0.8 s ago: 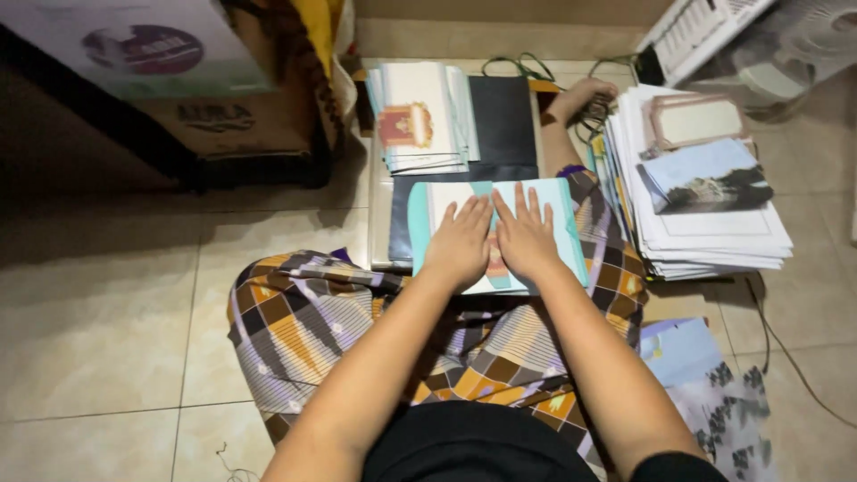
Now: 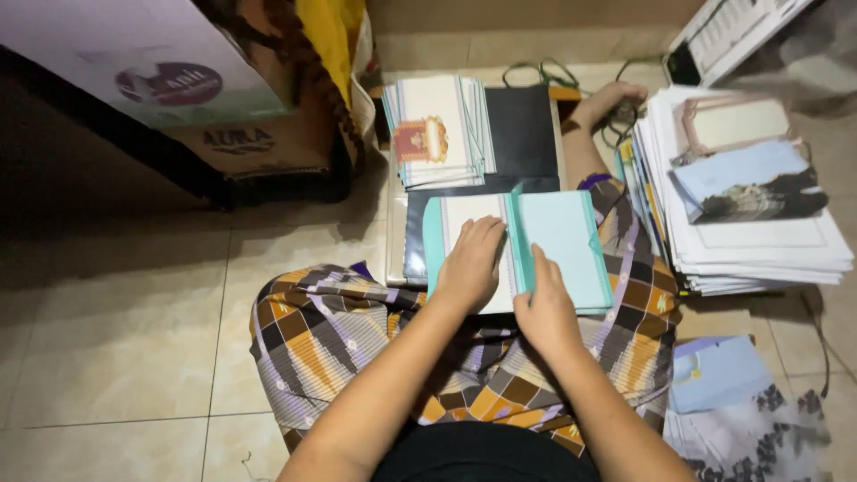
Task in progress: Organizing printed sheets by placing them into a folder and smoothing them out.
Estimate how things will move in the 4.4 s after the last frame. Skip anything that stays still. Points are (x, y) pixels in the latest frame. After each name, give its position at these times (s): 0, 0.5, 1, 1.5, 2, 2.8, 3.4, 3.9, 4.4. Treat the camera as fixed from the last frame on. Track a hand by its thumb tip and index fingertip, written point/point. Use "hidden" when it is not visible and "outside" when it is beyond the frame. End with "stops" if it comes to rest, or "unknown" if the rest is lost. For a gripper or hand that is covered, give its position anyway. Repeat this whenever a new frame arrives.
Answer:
teal and cream invitation card with ornate red-gold print: (482, 252) (485, 249) (487, 242) (476, 243) (476, 237) (475, 247) (477, 243) (475, 251) (449, 94)
left hand: (495, 248)/(505, 227) (518, 257)/(521, 250) (511, 246)/(509, 245) (504, 239)/(504, 210) (501, 229)/(496, 196) (499, 238)/(493, 207) (503, 244)/(498, 210) (477, 316)/(503, 277) (406, 124)/(396, 111)
right hand: (527, 296)/(535, 246) (539, 276)/(540, 235) (544, 260)/(537, 226) (514, 264)/(510, 227) (517, 244)/(505, 212) (515, 250)/(505, 222) (515, 233)/(504, 202) (554, 229)/(549, 203) (551, 235)/(546, 211)

